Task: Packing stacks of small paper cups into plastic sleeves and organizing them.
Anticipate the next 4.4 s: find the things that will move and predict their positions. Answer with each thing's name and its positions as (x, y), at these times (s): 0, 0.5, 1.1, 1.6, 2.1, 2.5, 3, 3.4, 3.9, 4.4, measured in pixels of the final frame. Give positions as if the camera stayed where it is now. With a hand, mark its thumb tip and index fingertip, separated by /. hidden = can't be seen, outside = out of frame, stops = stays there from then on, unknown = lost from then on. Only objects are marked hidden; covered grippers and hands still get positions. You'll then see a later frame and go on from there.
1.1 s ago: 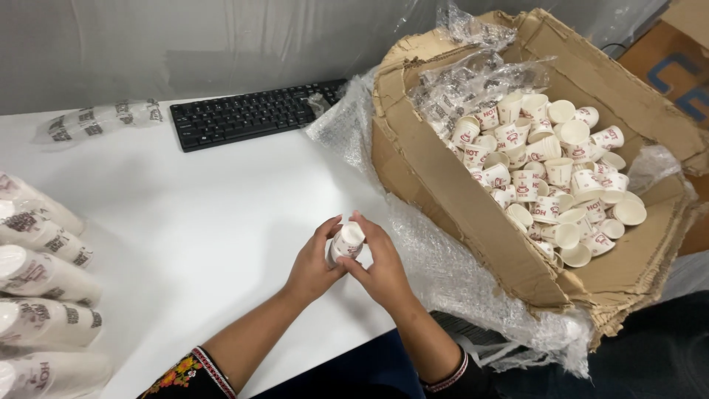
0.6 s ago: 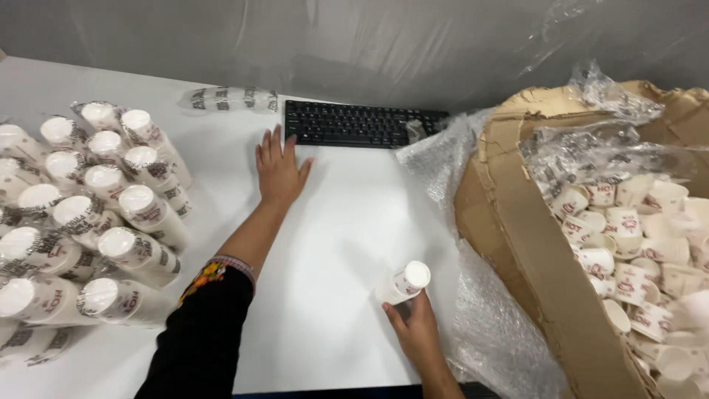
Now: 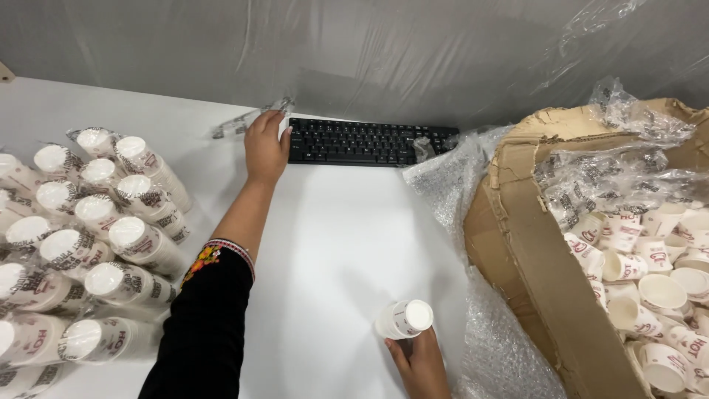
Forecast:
stack of white paper cups: (404, 319) (395, 325) (395, 325) (395, 325) (395, 325) (395, 325) (395, 325) (395, 325) (387, 317) (391, 317)
clear printed plastic sleeve: (250, 121) (346, 204) (438, 317) (467, 364) (498, 281) (436, 345) (379, 288) (389, 314) (389, 318) (393, 320)
left hand: (289, 132)/(281, 117) (319, 208)/(298, 168) (378, 284)/(391, 271) (409, 308)/(414, 293) (412, 314)/(419, 293) (390, 297)/(398, 295) (367, 309)/(370, 306) (359, 323)/(379, 273) (402, 347)/(393, 284) (394, 344)/(394, 308)
right hand: (388, 339)/(403, 314) (417, 323)/(429, 293) (446, 326)/(460, 308) (473, 348)/(454, 311) (449, 326)/(453, 305) (437, 314)/(441, 298) (404, 325)/(411, 308) (399, 334)/(418, 301) (368, 342)/(378, 318) (384, 336)/(412, 290)

